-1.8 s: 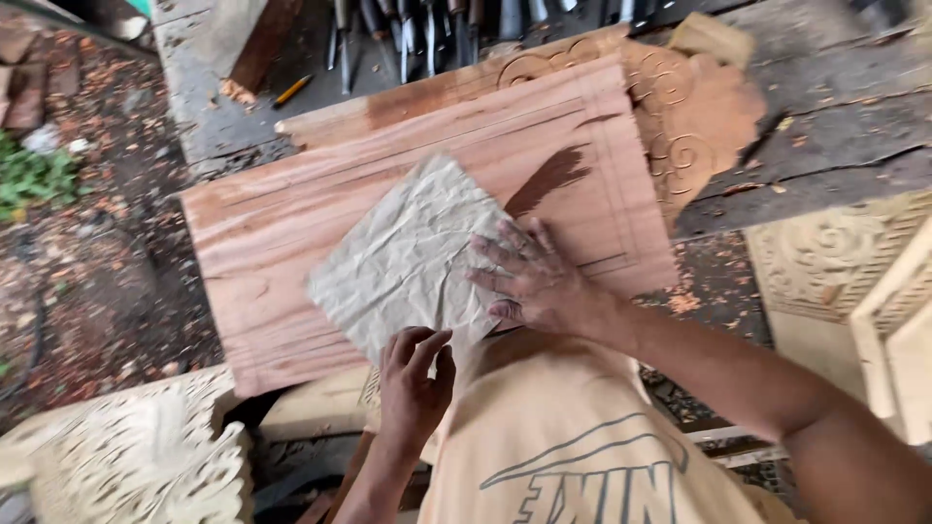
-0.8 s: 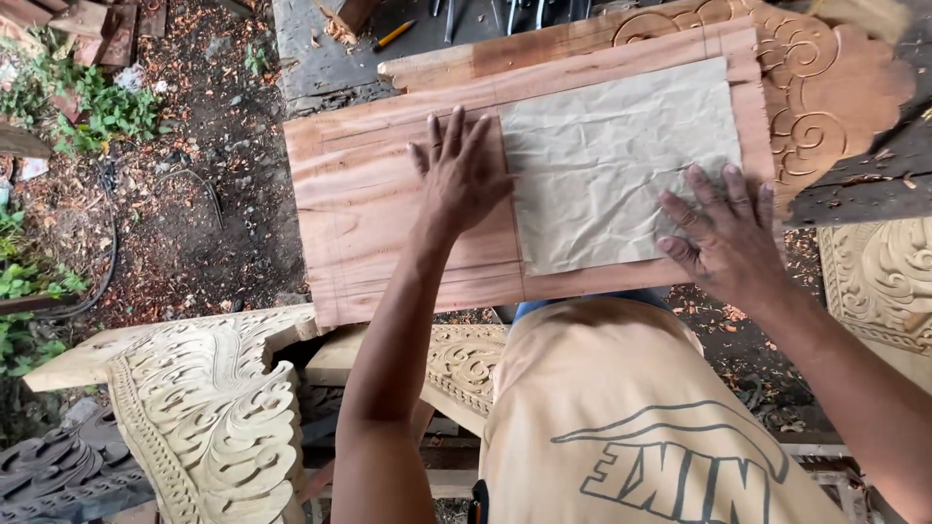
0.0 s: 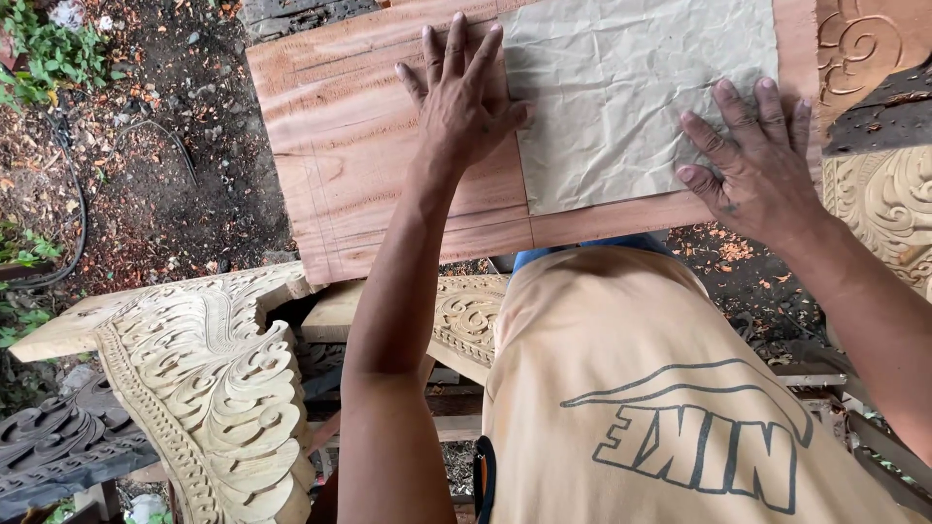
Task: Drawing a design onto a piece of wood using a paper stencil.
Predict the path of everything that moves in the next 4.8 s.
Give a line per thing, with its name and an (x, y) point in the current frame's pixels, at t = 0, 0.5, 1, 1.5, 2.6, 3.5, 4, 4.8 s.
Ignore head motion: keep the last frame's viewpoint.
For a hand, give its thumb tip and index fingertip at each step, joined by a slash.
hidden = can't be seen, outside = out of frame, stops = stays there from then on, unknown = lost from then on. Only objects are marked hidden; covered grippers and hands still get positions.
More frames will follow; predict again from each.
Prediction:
crumpled beige paper sheet: (644, 96) (640, 79) (633, 79) (630, 86) (648, 50) (679, 32) stops
left hand: (527, 117)/(498, 28) (522, 124)/(503, 52) (526, 127)/(507, 55) (516, 133)/(485, 36) (501, 123)/(467, 20) outside (742, 16)/outside (758, 5)/outside
right hand: (681, 179)/(681, 119) (698, 151)/(701, 93) (703, 147)/(706, 89) (743, 62)/(755, 4) (727, 140)/(713, 20) (741, 143)/(730, 8) outside outside

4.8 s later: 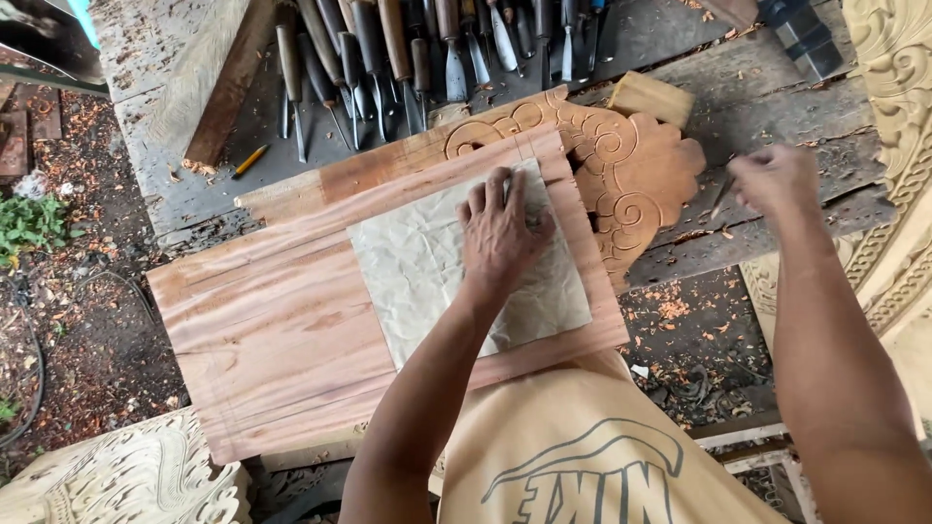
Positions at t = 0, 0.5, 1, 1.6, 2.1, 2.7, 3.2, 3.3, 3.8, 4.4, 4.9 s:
dark pencil with yellow end: (725, 189) (687, 152) (648, 113) (588, 160) (565, 155) (559, 153) (557, 151) (558, 157) (562, 159) (568, 178) (565, 164)
left hand: (544, 215)/(517, 172) (544, 218)/(518, 173) (531, 214)/(520, 178) (524, 210)/(521, 191) (523, 214)/(522, 185) (526, 213)/(525, 184) (526, 212)/(526, 186) (527, 212)/(525, 184) (527, 212)/(525, 184) (529, 216)/(516, 180) (520, 211)/(517, 180)
right hand: (735, 169)/(739, 171) (653, 87)/(656, 66) (663, 128)/(661, 114) (582, 164)/(590, 152) (565, 157)/(571, 149) (558, 150)/(573, 138) (558, 146)/(572, 136) (559, 151)/(570, 142) (563, 153)/(575, 143) (568, 169)/(580, 163) (563, 157)/(576, 151)

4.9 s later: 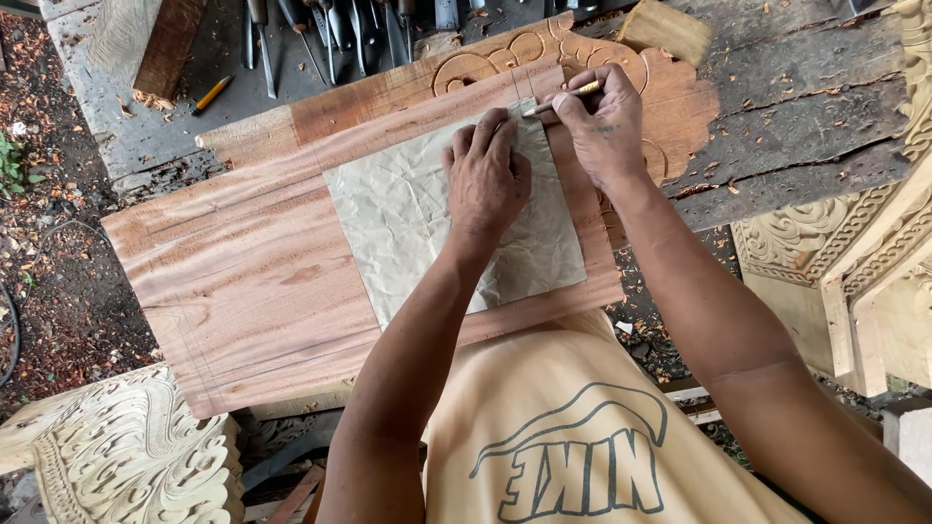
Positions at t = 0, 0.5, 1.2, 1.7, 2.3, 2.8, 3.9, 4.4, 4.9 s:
dark pencil with yellow end: (562, 99) (585, 174) (597, 220) (595, 220) (607, 253) (613, 217) (572, 76) (545, 73) (395, 106)
left hand: (513, 157)/(510, 123) (515, 157)/(510, 124) (515, 155)/(509, 124) (515, 155)/(508, 123) (514, 155)/(507, 123) (519, 156)/(511, 123) (535, 152)/(516, 112) (478, 177)/(454, 152) (450, 206)/(379, 198)
right hand: (560, 94)/(575, 87) (580, 173)/(592, 159) (596, 219)/(607, 207) (594, 220)/(606, 207) (605, 254)/(615, 242) (611, 217)/(623, 207) (568, 75)/(587, 54) (538, 69)/(556, 50) (386, 109)/(379, 88)

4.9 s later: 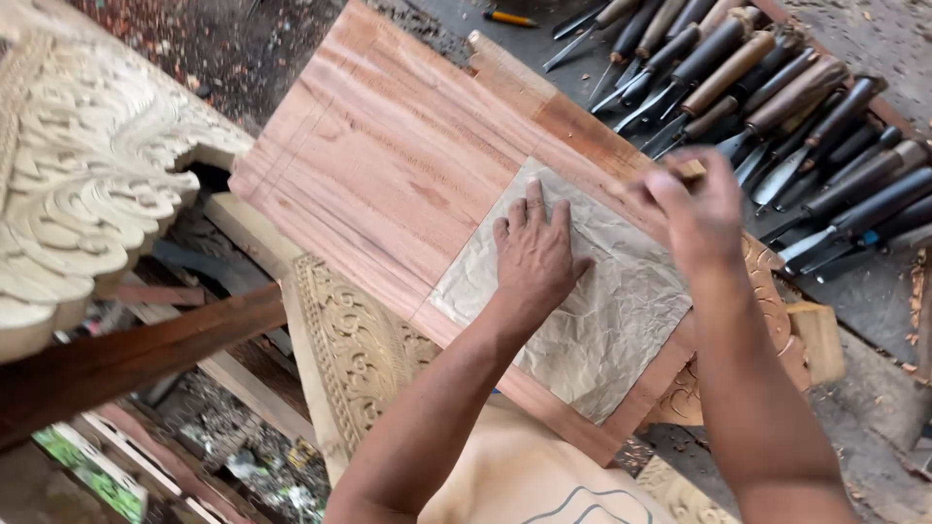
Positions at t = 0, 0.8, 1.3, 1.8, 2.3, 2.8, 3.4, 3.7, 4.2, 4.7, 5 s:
dark pencil with yellow end: (663, 179) (543, 126) (544, 126) (578, 144) (596, 155) (589, 144) (575, 146) (626, 179) (694, 220) (730, 242) (736, 289)
right hand: (658, 174)/(671, 159) (540, 126)/(543, 109) (540, 128)/(544, 111) (574, 143)/(576, 128) (589, 156)/(593, 141) (584, 147)/(593, 132) (570, 148)/(577, 132) (620, 181)/(624, 166) (687, 225)/(689, 210) (721, 246)/(723, 231) (724, 290)/(737, 287)

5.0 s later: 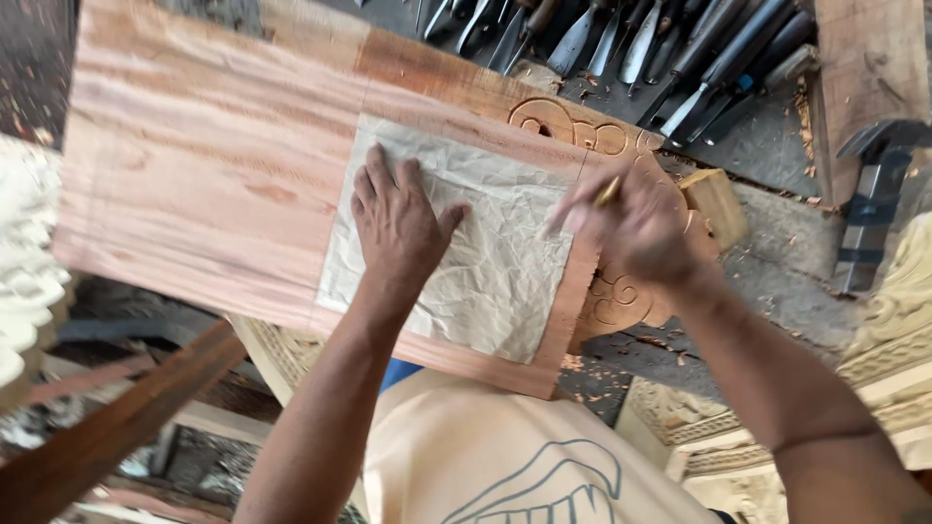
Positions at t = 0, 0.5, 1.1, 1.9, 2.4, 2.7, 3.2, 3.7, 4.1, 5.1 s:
dark pencil with yellow end: (585, 208) (551, 171) (552, 198) (576, 210) (473, 247) (519, 262) (452, 367) (393, 334) (360, 309) (450, 333)
left hand: (464, 210)/(409, 160) (440, 192)/(380, 140) (448, 189)/(394, 135) (437, 195)/(395, 133) (393, 197)/(433, 199) (415, 174)/(448, 206) (378, 238)/(470, 193) (379, 232)/(486, 239) (375, 225)/(486, 243) (352, 223)/(472, 249)
right hand: (576, 212)/(584, 207) (549, 165)/(552, 154) (539, 209)/(546, 191) (588, 216)/(605, 197) (474, 243)/(492, 241) (520, 257)/(535, 263) (455, 372)/(466, 381) (394, 335)/(406, 348) (362, 311)/(374, 323) (453, 335)/(457, 354)

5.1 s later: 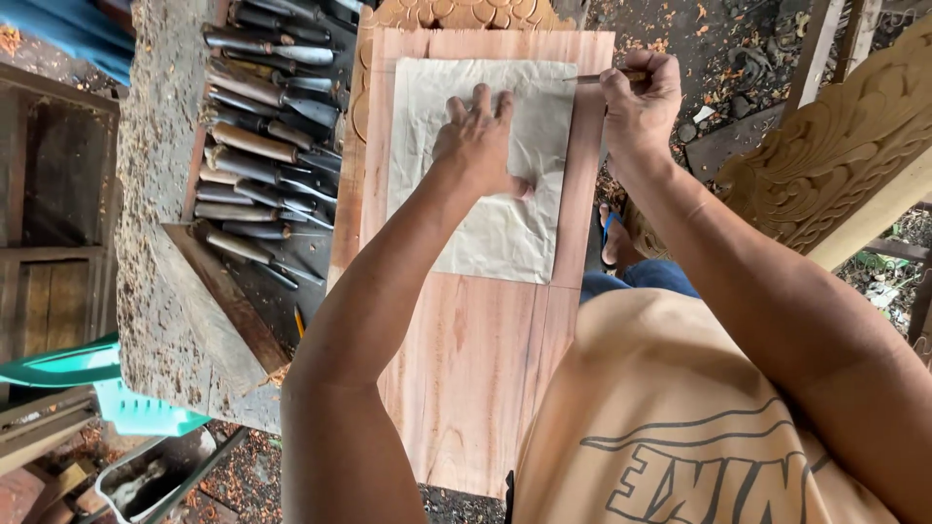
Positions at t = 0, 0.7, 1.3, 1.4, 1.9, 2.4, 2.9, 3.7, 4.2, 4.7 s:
dark pencil with yellow end: (606, 77) (596, 82) (598, 79) (597, 107) (601, 72) (605, 105) (589, 163) (583, 225) (583, 229) (574, 256)
left hand: (523, 204)/(512, 87) (519, 208)/(528, 93) (521, 208)/(531, 90) (521, 209)/(532, 89) (521, 205)/(532, 86) (523, 205)/(535, 83) (522, 203)/(533, 82) (523, 203)/(535, 80) stops
right hand: (608, 72)/(626, 58) (600, 77)/(614, 68) (601, 75)/(615, 68) (601, 102)/(612, 89) (606, 68)/(619, 56) (606, 104)/(620, 94) (593, 159)/(604, 150) (583, 222)/(592, 216) (583, 228)/(591, 225) (577, 252)/(587, 249)

